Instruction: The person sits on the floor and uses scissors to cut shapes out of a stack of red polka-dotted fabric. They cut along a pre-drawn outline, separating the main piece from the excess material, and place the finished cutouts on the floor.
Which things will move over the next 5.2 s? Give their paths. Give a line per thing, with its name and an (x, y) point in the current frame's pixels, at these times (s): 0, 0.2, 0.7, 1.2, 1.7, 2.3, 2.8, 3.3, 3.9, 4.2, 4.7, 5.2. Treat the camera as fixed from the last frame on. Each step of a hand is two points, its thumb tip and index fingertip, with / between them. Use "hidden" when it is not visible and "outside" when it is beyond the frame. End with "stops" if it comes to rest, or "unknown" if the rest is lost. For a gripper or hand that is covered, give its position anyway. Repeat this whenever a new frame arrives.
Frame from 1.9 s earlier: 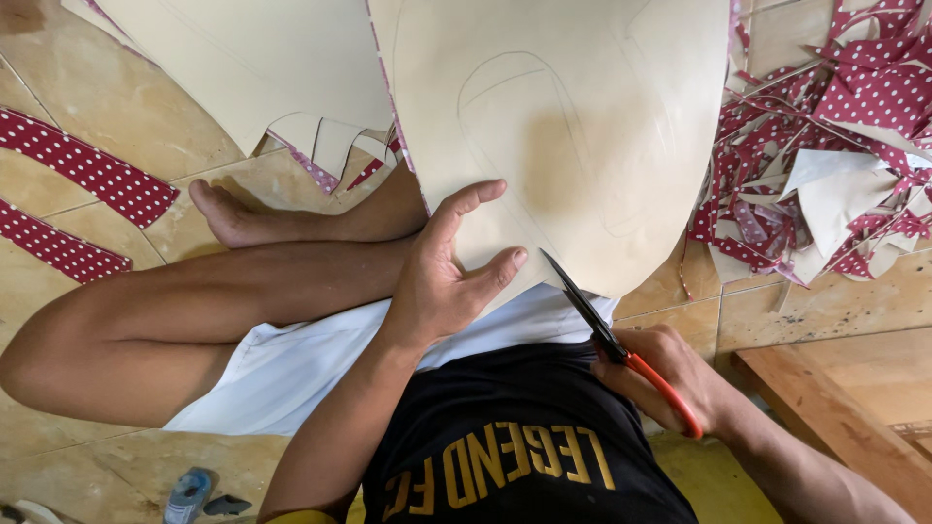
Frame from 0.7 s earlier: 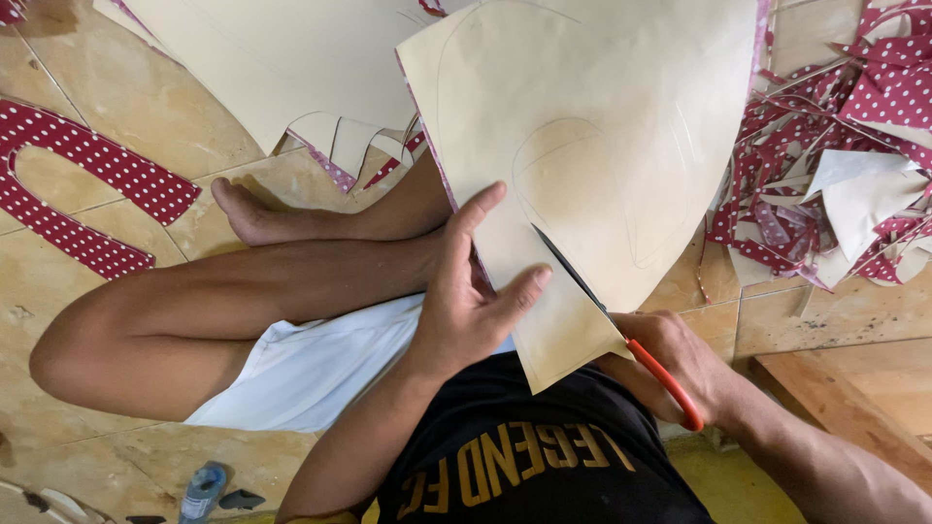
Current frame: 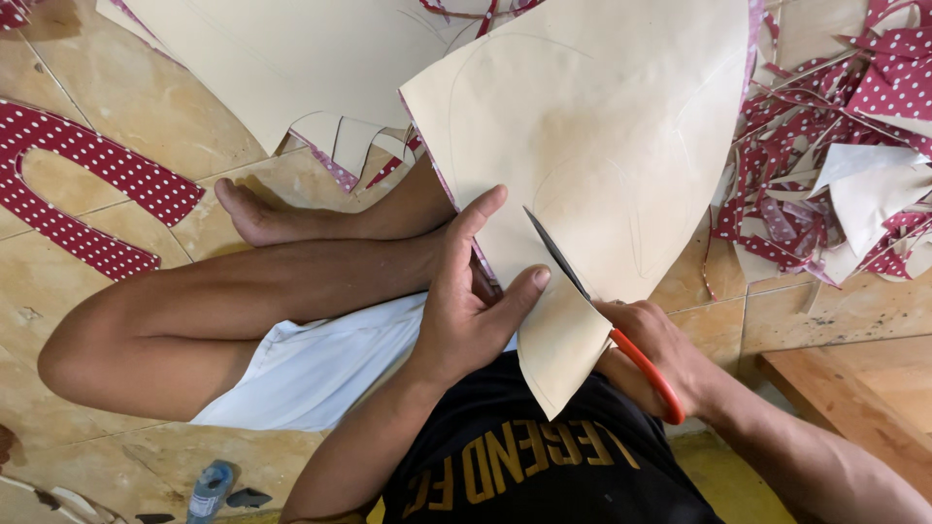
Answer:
red-handled scissors: (606, 323) (617, 335) (621, 295) (551, 236) (563, 248) (589, 251) (588, 254) (594, 256) (607, 238) (604, 238) (625, 271) (615, 263)
cream-backed red polka-dot fabric piece: (575, 167) (574, 164) (542, 150) (553, 149) (569, 161) (571, 168) (552, 174) (560, 183) (571, 181) (570, 188) (591, 208) (580, 220)
left hand: (544, 271)/(502, 185) (513, 213)/(486, 115) (489, 220)/(452, 135) (507, 245)/(470, 171) (478, 248)/(456, 195) (467, 270)/(444, 221) (501, 247)/(478, 178) (497, 251)/(487, 200) (517, 282)/(523, 270) (538, 324)/(551, 308) (520, 248)/(518, 155) (525, 269)/(522, 196)
right hand: (589, 351)/(583, 340) (591, 354)/(590, 351) (598, 315)/(574, 295) (560, 329)/(545, 313) (546, 300)/(528, 284) (586, 330)/(567, 312) (601, 256)/(581, 234) (599, 320)/(580, 300) (596, 295)/(577, 271) (597, 314)/(579, 291) (683, 304)/(663, 275) (643, 311)/(624, 283)

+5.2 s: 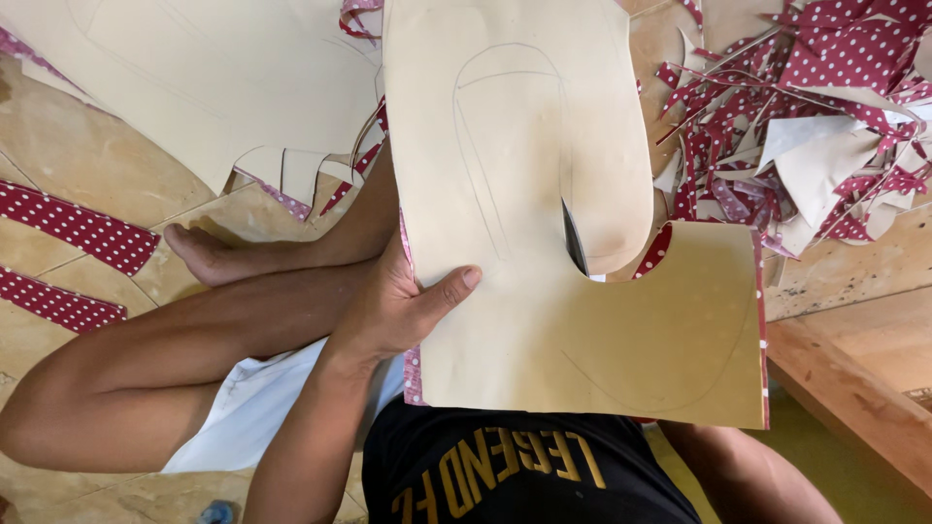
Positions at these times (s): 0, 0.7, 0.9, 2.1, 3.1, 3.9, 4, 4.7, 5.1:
red-handled scissors: (578, 256) (575, 247) (559, 265) (556, 225) (548, 248) (428, 241) (423, 240) (440, 256) (469, 288)
cream-backed red polka-dot fabric piece: (527, 218) (518, 230) (498, 232) (425, 173) (421, 125) (185, 140) (171, 140) (160, 170) (90, 194)
left hand: (477, 273)/(469, 200) (478, 296)/(481, 242) (449, 238)/(450, 189) (406, 318)/(423, 256) (223, 308)/(188, 235) (261, 250)/(255, 223) (249, 249)/(256, 237) (252, 264)/(266, 245) (207, 327)/(170, 239)
right hand: (610, 301)/(590, 275) (645, 323)/(627, 294) (629, 330)/(610, 301) (555, 269)/(532, 243) (552, 291)/(571, 275) (403, 286)/(411, 273) (401, 286)/(409, 273) (407, 296)/(427, 293) (455, 326)/(468, 318)

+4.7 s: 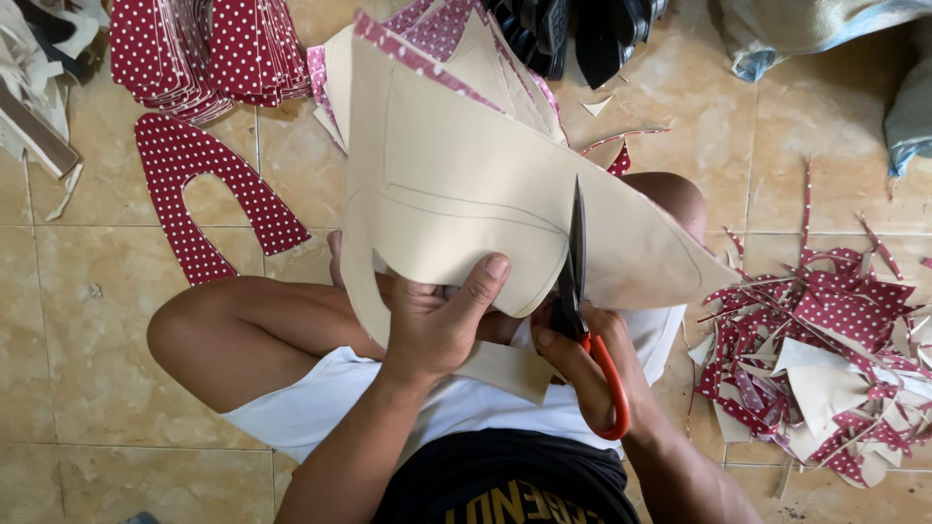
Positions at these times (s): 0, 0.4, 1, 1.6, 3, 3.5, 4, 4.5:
red-handled scissors: (572, 320) (563, 359) (524, 349) (535, 340) (537, 297) (547, 291) (562, 316) (554, 326)
cream-backed red polka-dot fabric piece: (488, 196) (456, 190) (438, 174) (441, 176) (422, 203) (430, 225) (442, 263) (435, 282)
curved cream-backed polka-dot fabric piece: hidden hidden hidden hidden (593, 260) (617, 249) (620, 218) (612, 211)
left hand: (498, 263)/(502, 259) (456, 285)/(462, 229) (459, 272)/(431, 179) (463, 270)/(442, 201) (471, 255)/(469, 229) (455, 258)/(454, 235) (433, 289)/(437, 250) (432, 276)/(427, 262)
right hand: (542, 335)/(544, 345) (543, 382)/(548, 383) (506, 362)/(510, 362) (507, 354)/(512, 360) (510, 309)/(510, 312) (518, 309)/(521, 306) (545, 347)/(561, 347) (547, 354)/(566, 349)

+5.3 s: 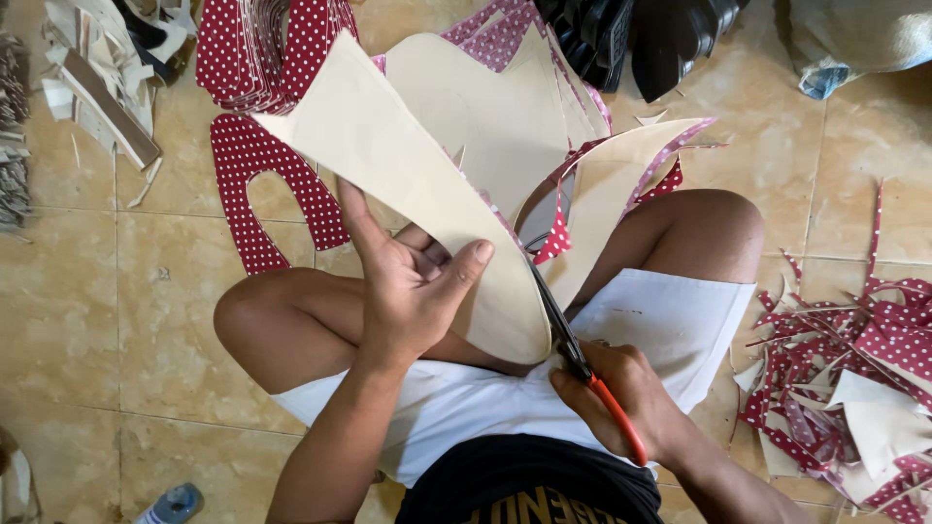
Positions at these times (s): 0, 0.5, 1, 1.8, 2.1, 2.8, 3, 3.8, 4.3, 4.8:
red-handled scissors: (572, 357) (565, 345) (559, 343) (572, 331) (566, 336) (594, 316) (589, 313) (596, 356) (593, 350) (592, 326)
cream-backed red polka-dot fabric piece: (430, 204) (474, 218) (477, 217) (520, 207) (509, 236) (542, 265) (519, 260) (508, 304) (505, 295) (481, 260)
curved cream-backed polka-dot fabric piece: (604, 189) (595, 196) (576, 134) stops
left hand: (475, 247)/(366, 172) (523, 289)/(485, 186) (520, 292)/(485, 192) (542, 306)/(515, 211) (524, 281)/(486, 183) (560, 316)/(543, 238) (526, 293)/(515, 236) (517, 342)/(536, 321) (518, 339)/(539, 318) (469, 275)/(423, 166)
right hand: (559, 377)/(579, 384) (549, 365)/(556, 357) (540, 366)/(537, 349) (542, 336)/(551, 318) (542, 352)/(548, 374) (567, 320)/(569, 336) (575, 324)/(570, 351) (575, 377)/(585, 353) (576, 371)/(587, 363) (535, 366)/(532, 314)

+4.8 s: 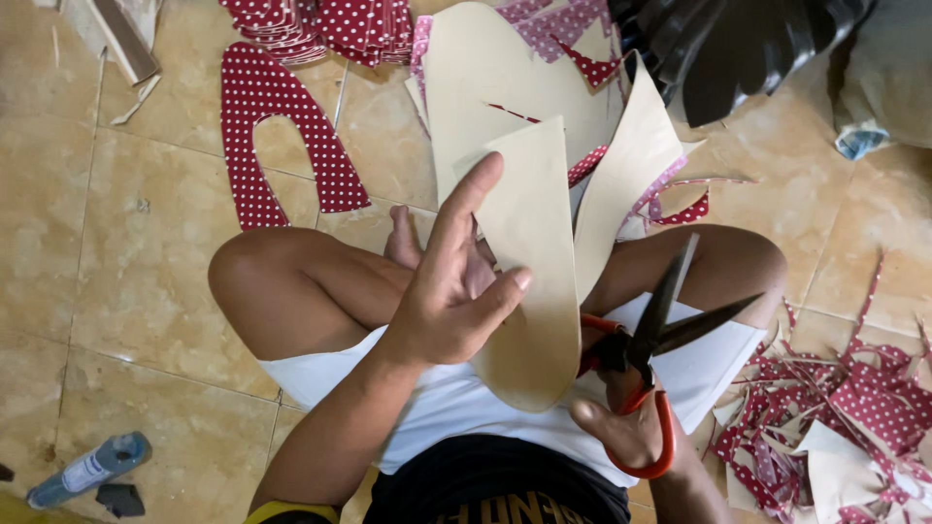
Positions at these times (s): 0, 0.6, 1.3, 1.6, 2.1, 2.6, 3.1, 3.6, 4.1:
red-handled scissors: (636, 349) (646, 263) (649, 324) (671, 322) (674, 403) (730, 420) (727, 457) (734, 452) (728, 461)
cream-backed red polka-dot fabric piece: (527, 262) (352, 176) (296, 122) stops
curved cream-backed polka-dot fabric piece: (626, 167) (626, 167) (626, 167) (610, 195) (704, 214) (863, 306) (884, 347) (915, 360) (887, 383)
left hand: (542, 283)/(511, 159) (244, 211)/(228, 179) (372, 157)/(369, 121) (611, 255)/(594, 206) (636, 253)/(660, 219) (724, 343)/(746, 298) (756, 356)/(745, 348) (783, 361)/(753, 353) (761, 390)/(739, 381)
right hand: (572, 380)/(573, 326) (621, 284)/(592, 276) (624, 333)/(625, 325) (637, 330)/(637, 336) (654, 412)/(640, 410) (712, 439)/(697, 406) (713, 478)/(726, 482) (722, 472)/(716, 453) (711, 472)/(718, 470)

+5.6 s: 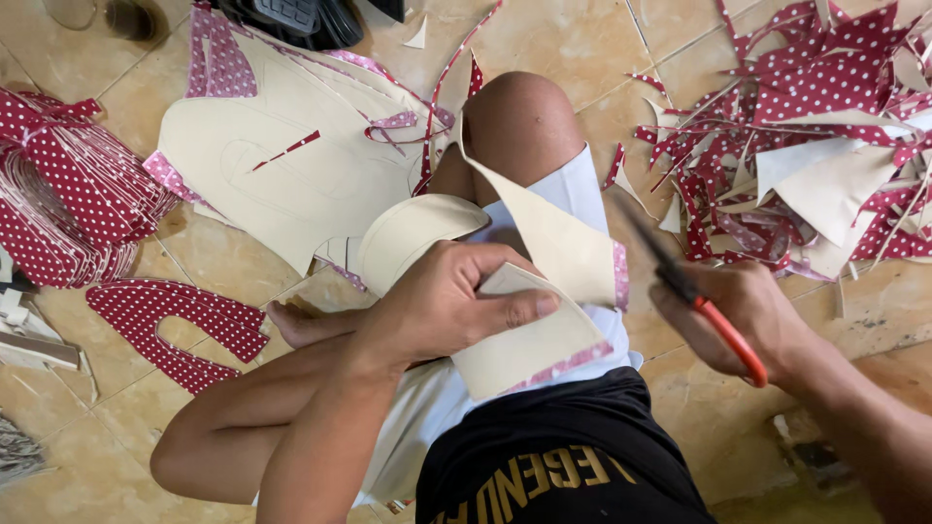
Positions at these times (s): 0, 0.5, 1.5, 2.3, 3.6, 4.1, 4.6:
red-handled scissors: (684, 285) (655, 205) (442, 292) (487, 286) (469, 322) (482, 331) (475, 312)
curved cream-backed polka-dot fabric piece: (495, 306) (129, 161) (248, 297) (270, 285) (240, 253) (262, 254) (280, 262)
pointed cream fabric offcut: (565, 245) (572, 240) (630, 177) stops
left hand: (548, 303)/(543, 296) (169, 296)/(107, 270) (346, 291)/(316, 233) (372, 285)/(317, 216) (327, 323)/(272, 226) (301, 307)/(270, 217) (337, 327)/(301, 231)
right hand: (659, 296)/(672, 311) (634, 232)/(665, 208) (408, 323)/(433, 281) (457, 312)/(475, 296) (458, 353)/(466, 335) (474, 352)/(491, 351) (473, 349)/(481, 342)

